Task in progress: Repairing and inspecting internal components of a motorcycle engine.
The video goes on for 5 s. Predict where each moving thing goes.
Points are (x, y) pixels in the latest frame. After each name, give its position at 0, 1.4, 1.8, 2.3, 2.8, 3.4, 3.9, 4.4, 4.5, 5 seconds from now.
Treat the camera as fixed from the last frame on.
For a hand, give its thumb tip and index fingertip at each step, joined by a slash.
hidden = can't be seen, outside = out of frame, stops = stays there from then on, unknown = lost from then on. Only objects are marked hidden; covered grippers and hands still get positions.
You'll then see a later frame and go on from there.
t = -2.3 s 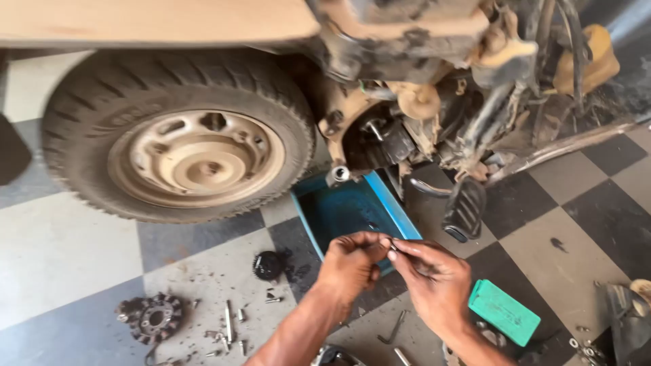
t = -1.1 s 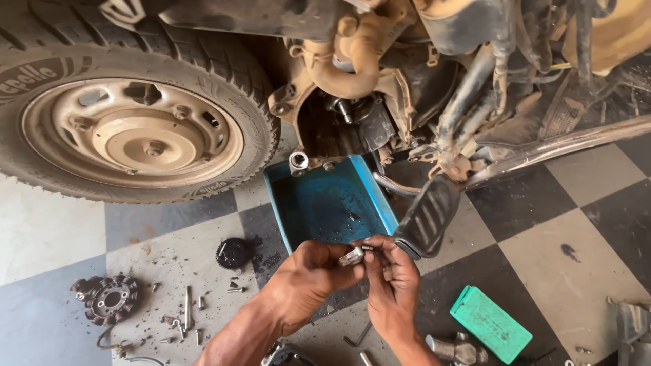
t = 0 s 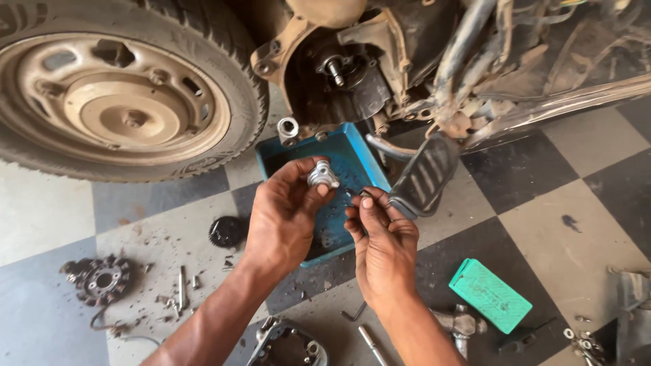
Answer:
small silver oil pump: (323, 177) (315, 203) (332, 163) (351, 114) (357, 77) hidden hidden hidden hidden hidden
left hand: (329, 191)/(329, 166) (312, 214)/(290, 181) (316, 172)/(317, 160) (327, 129)/(332, 113) (258, 216)/(257, 197) (228, 233)/(229, 215) (238, 244)/(231, 228) (288, 171)/(288, 156) (299, 136)/(296, 105) (306, 97)/(297, 48)
right hand: (366, 201)/(363, 193) (330, 209)/(323, 193) (345, 166)/(338, 151) (341, 120)/(352, 110) (344, 89)/(363, 74) (334, 86)/(351, 67) (333, 85)/(352, 70) (337, 88)/(350, 70) (336, 87)/(351, 70) (344, 84)/(354, 69)

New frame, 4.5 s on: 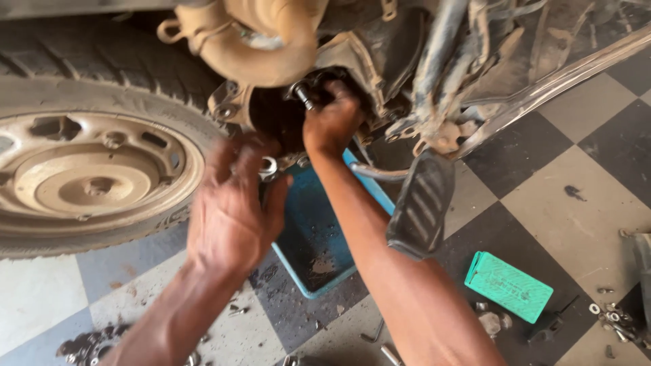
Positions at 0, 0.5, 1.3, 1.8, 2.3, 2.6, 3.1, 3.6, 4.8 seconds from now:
small silver oil pump: hidden hidden hidden hidden hidden hidden hidden (324, 114) (245, 281)
left hand: (281, 181)/(271, 148) (281, 131)/(259, 80) (300, 129)/(245, 64) (302, 135)/(234, 61) (300, 139)/(211, 60) (299, 144)/(211, 63) (292, 152)/(211, 63) (278, 159)/(200, 70) (223, 274)/(238, 264)
right hand: (313, 105)/(326, 84) (321, 100)/(328, 82) (312, 97)/(321, 80) (301, 88)/(320, 85) (305, 82)/(325, 87) (303, 83)/(323, 82) (306, 85)/(324, 84) (309, 123)/(330, 109) (288, 215)/(275, 196)

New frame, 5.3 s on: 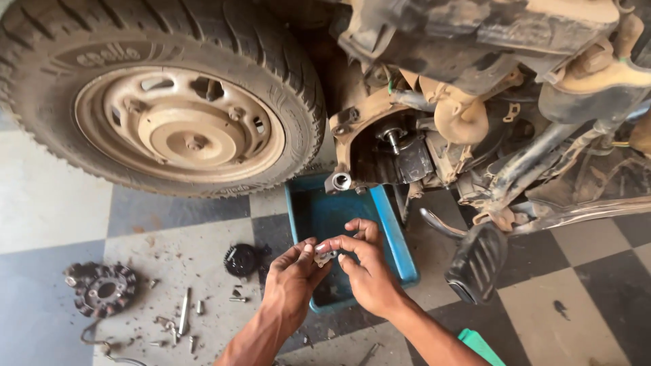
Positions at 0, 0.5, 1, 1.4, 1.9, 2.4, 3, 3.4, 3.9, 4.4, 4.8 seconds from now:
small silver oil pump: (323, 256) (329, 264) (323, 258) (283, 261) (282, 253) (305, 259) (301, 261) (303, 261) (310, 272) (235, 258) (187, 247)
left hand: (308, 245)/(318, 243) (316, 252)/(326, 252) (310, 249)/(317, 244) (268, 254)/(278, 249) (268, 246)/(276, 242) (292, 250)/(301, 245) (288, 252)/(299, 248) (289, 252)/(299, 246) (301, 263)/(311, 259) (214, 256)/(227, 248) (163, 247)/(179, 238)
right hand: (341, 261)/(326, 251) (346, 265)/(331, 252) (346, 259)/(331, 249) (313, 222)/(309, 202) (331, 239)/(317, 226) (330, 281)/(310, 264) (335, 284)/(307, 265) (346, 286)/(307, 265) (351, 294)/(314, 272) (257, 286)/(263, 257) (237, 281)/(247, 247)

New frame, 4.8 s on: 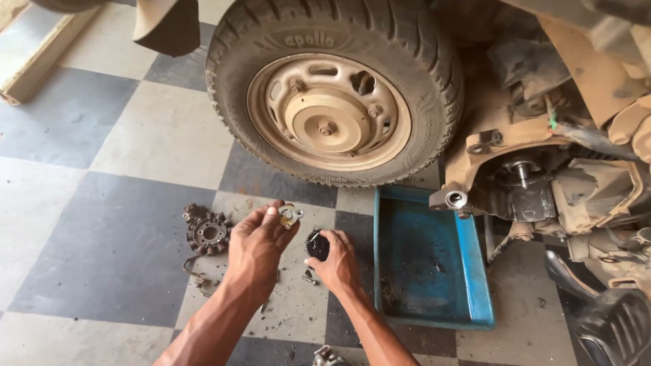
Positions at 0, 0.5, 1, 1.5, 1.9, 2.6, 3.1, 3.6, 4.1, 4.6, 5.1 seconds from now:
small silver oil pump: (289, 215) (366, 247) (440, 288) (480, 279) (527, 211) hidden hidden hidden hidden hidden hidden
left hand: (272, 208)/(284, 205) (356, 233)/(363, 230) (443, 269)/(448, 264) (464, 244)/(469, 234) (441, 248)/(438, 240) (395, 239)/(393, 240) (393, 247)/(391, 246) (393, 250)/(390, 251) (391, 253)/(389, 251) (390, 254)/(389, 252) (382, 256)/(379, 254)
right hand: (308, 261)/(325, 233) (386, 281)/(398, 265) (454, 291)/(439, 282) (486, 291)/(475, 268) (523, 213)/(535, 205) (514, 181)/(543, 175) (518, 176)/(539, 173) (511, 178)/(546, 171) (509, 183)/(534, 174) (506, 182)/(530, 174) (509, 179)/(540, 172)

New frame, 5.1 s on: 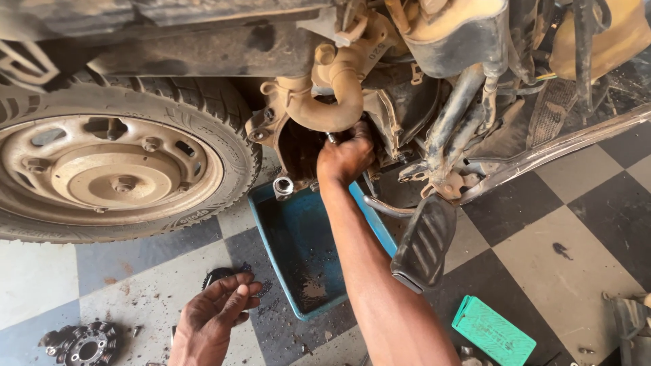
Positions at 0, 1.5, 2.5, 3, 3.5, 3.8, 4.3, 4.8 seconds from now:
left hand: (244, 285)/(250, 281) (252, 287)/(255, 281) (275, 250)/(261, 217) (224, 302)/(202, 270) (230, 304)/(206, 272) (229, 305)/(206, 274) (246, 298)/(226, 266) (276, 226)/(247, 167)

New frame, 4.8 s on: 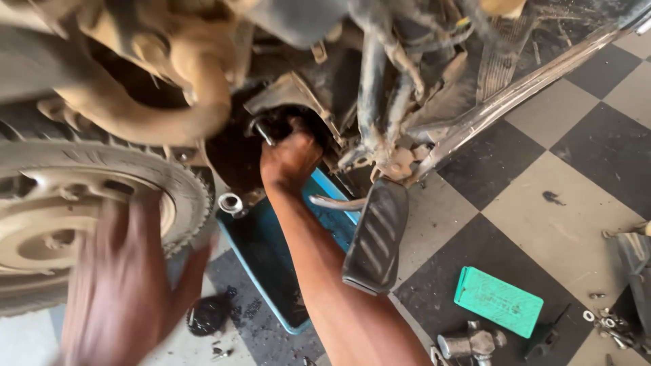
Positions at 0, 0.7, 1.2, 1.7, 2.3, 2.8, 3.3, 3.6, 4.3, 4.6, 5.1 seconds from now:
left hand: (206, 244)/(152, 185) (224, 149)/(186, 108) (276, 196)/(268, 163) (276, 173)/(267, 155) (277, 177)/(267, 146) (285, 172)/(272, 148) (286, 174)/(269, 143) (291, 178)/(272, 145) (305, 180)/(274, 145) (305, 181)/(273, 152) (301, 176)/(274, 150)
right hand: (269, 144)/(292, 121) (286, 137)/(285, 126) (300, 125)/(289, 130) (283, 139)/(290, 120) (282, 144)/(282, 131) (271, 148)/(279, 133) (273, 148)/(286, 129) (275, 152)/(286, 129) (282, 152)/(286, 149) (286, 148)/(286, 146) (290, 150)/(285, 141)

